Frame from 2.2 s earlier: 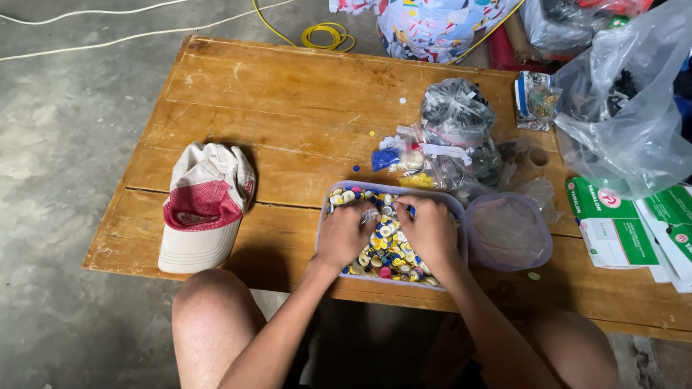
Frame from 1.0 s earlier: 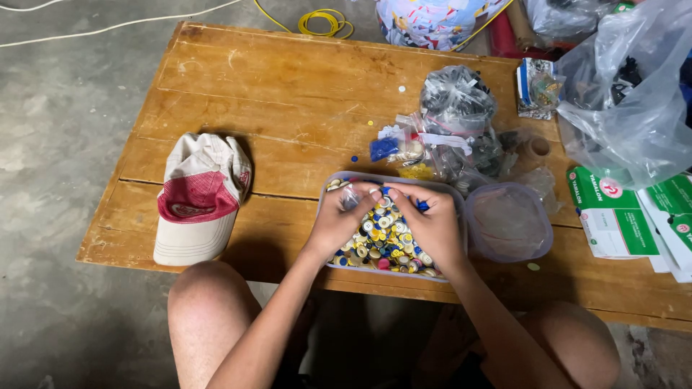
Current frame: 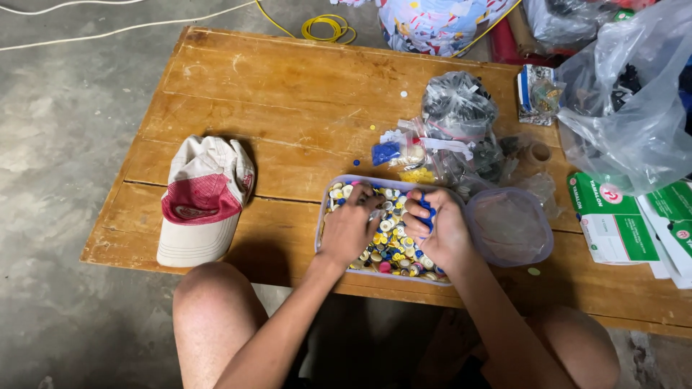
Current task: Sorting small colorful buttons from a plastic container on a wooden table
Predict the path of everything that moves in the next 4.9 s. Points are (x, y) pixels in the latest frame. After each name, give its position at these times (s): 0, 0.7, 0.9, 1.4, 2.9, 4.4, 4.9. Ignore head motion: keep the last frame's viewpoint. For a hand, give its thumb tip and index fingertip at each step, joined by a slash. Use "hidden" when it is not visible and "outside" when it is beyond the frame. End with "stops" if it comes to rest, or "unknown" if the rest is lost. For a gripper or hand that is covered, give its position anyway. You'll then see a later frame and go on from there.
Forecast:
small clear zip bag: (374, 215) (377, 218) (373, 214) hidden (353, 196) (403, 236) (368, 209)
left hand: (380, 215)/(385, 203) (383, 221)/(388, 205) (379, 219)/(382, 216) (370, 207)/(374, 193) (369, 187)/(374, 185) (409, 241)/(412, 239) (392, 208)/(399, 205)
right hand: (425, 195)/(417, 196) (418, 192)/(400, 172) (422, 197)/(401, 184) (385, 204)/(383, 195) (433, 178)/(425, 181) (434, 188)/(427, 209) (400, 207)/(403, 205)

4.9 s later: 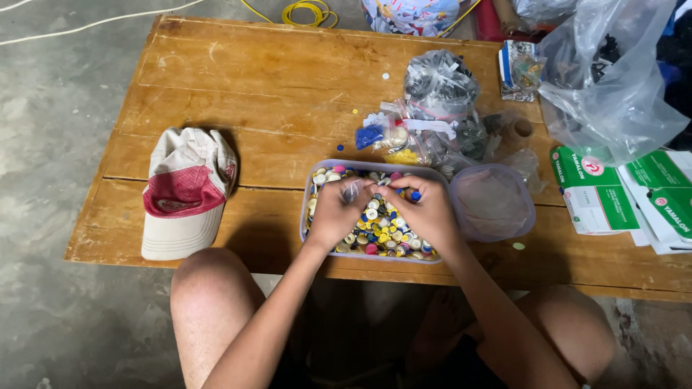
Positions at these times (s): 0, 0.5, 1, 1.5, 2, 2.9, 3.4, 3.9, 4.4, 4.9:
small clear zip bag: (350, 192) (348, 187) (357, 192) (363, 205) (361, 196) (363, 198) (365, 198) (346, 183) (346, 181) (339, 180)
left hand: (374, 190)/(381, 186) (363, 181)/(371, 179) (365, 190)/(373, 187) (364, 211)/(371, 205) (358, 199)/(368, 195) (367, 202)/(365, 200) (365, 200)/(369, 199) (372, 185)/(376, 181) (382, 181)/(381, 178) (380, 178)/(378, 173)
right hand: (381, 188)/(385, 186) (392, 189)/(383, 189) (412, 167)/(395, 169) (392, 181)/(389, 180) (400, 191)/(398, 187) (396, 189)/(392, 186) (395, 185)/(395, 179) (392, 180)/(390, 177) (383, 181)/(382, 175) (383, 179)/(381, 172)

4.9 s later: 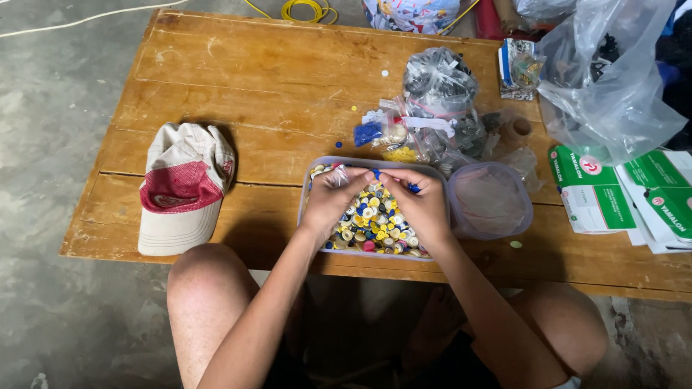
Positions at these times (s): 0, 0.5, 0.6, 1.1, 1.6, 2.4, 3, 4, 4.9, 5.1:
small clear zip bag: (337, 176) (360, 189) (362, 187) (361, 191) (359, 200) (363, 188) (368, 186) (363, 181) (358, 185) (382, 210)
handful of blue buttons: (413, 188) (412, 186) (412, 188) (413, 195) hidden hidden (420, 193) (427, 196) (414, 199) (410, 198)
left hand: (378, 175)/(377, 170) (363, 190)/(367, 182) (368, 186)/(369, 175) (375, 191)/(376, 186) (365, 204)/(362, 193) (385, 182)/(382, 174) (377, 201)/(378, 168) (376, 191)/(373, 166) (372, 192)/(375, 177) (398, 216)/(401, 198)
right hand: (382, 176)/(380, 169) (385, 177)/(383, 172) (390, 176)/(383, 173) (409, 170)/(405, 176) (399, 165)/(384, 184) (403, 167)/(411, 187) (421, 167)/(417, 175) (422, 167)/(403, 143) (414, 180)/(405, 171) (408, 170)/(394, 163)

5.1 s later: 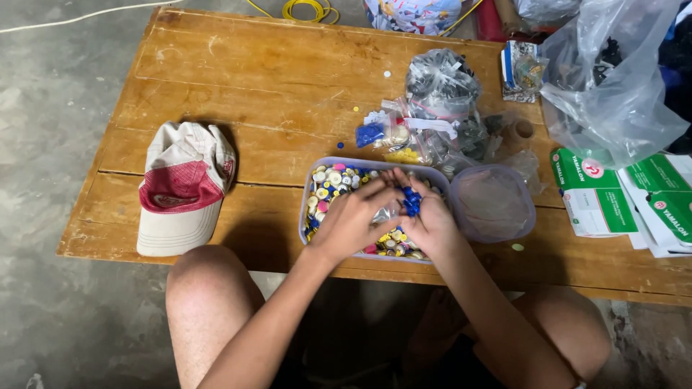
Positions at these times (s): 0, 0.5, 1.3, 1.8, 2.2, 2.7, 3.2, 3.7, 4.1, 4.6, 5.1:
small clear zip bag: (384, 214) (377, 204) (384, 202) (382, 213) (378, 204) (367, 197) (367, 195) (372, 201) (376, 204) (374, 199) (368, 196)
handful of blue buttons: (411, 201) (400, 195) (395, 201) (396, 201) (396, 201) (405, 202) (405, 197) (400, 192) (404, 188) (397, 186) (393, 188)
left hand: (400, 220)/(403, 202) (391, 203)/(395, 192) (397, 217)/(394, 190) (390, 211)/(402, 198) (391, 206)/(394, 188) (387, 203)/(378, 184) (376, 212)/(374, 165) (379, 219)/(382, 181) (386, 216)/(387, 180) (386, 210)/(377, 180) (384, 205)/(372, 178)
right hand: (409, 173)/(395, 166) (400, 176)/(387, 173) (394, 183)/(385, 187) (404, 179)/(387, 183) (401, 180)/(390, 180) (396, 179)/(388, 187) (406, 182)/(389, 179) (402, 194)/(388, 173) (405, 187)/(397, 166) (396, 190)/(389, 167) (395, 189)/(384, 172)

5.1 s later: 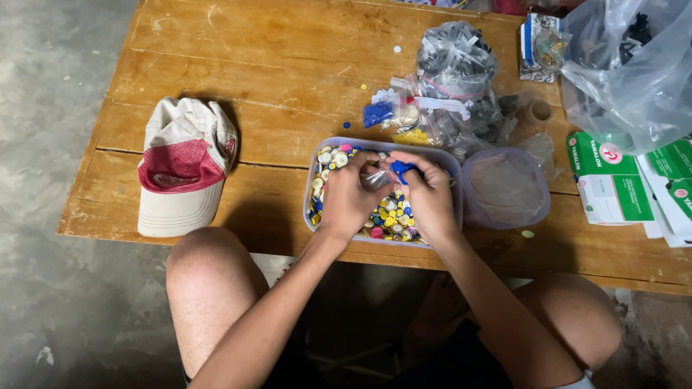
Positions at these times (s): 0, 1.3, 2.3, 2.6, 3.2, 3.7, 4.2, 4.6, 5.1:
small clear zip bag: (376, 178) (381, 172) (388, 174) (387, 173) (387, 174) (389, 175) (391, 177) stops
handful of blue buttons: (402, 171) (415, 168) (412, 164) (410, 165) (405, 165) (386, 182) (389, 183) stops
left hand: (393, 187)/(381, 160) (395, 181)/(392, 151) (403, 189)/(392, 144) (402, 187)/(390, 142) (402, 187)/(389, 145) (405, 189)/(390, 138) (408, 190)/(391, 135) (411, 190)/(391, 134) (414, 193)/(395, 133)
right hand: (405, 172)/(394, 153) (414, 169)/(394, 149) (416, 165)/(394, 141) (419, 168)/(392, 141) (419, 172)/(389, 142) (422, 171)/(391, 142) (422, 170)/(392, 139) (420, 170)/(391, 138) (418, 172)/(397, 133)

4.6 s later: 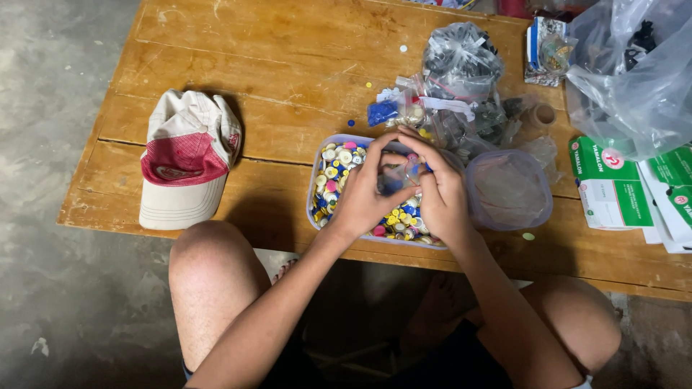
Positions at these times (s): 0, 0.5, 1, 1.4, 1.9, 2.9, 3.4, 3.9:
small clear zip bag: (397, 178) (399, 181) (400, 178) (364, 167) (365, 172) (364, 153) (376, 164) (383, 171)
handful of blue buttons: (393, 186) (396, 187) (394, 187) (368, 187) (365, 189) (364, 179) (364, 174) (371, 181)
left hand: (417, 189)/(399, 133) (420, 193)/(403, 132) (423, 190)/(401, 130) (351, 135)/(367, 148) (368, 146)/(356, 143) (378, 149)/(374, 146) (394, 167)/(382, 147) (396, 184)/(394, 152)
right hand: (427, 170)/(399, 137) (425, 172)/(404, 132) (433, 156)/(418, 121) (416, 198)/(417, 178) (408, 180)/(388, 166) (392, 189)/(384, 186) (405, 171)/(400, 161) (407, 158)/(403, 148)

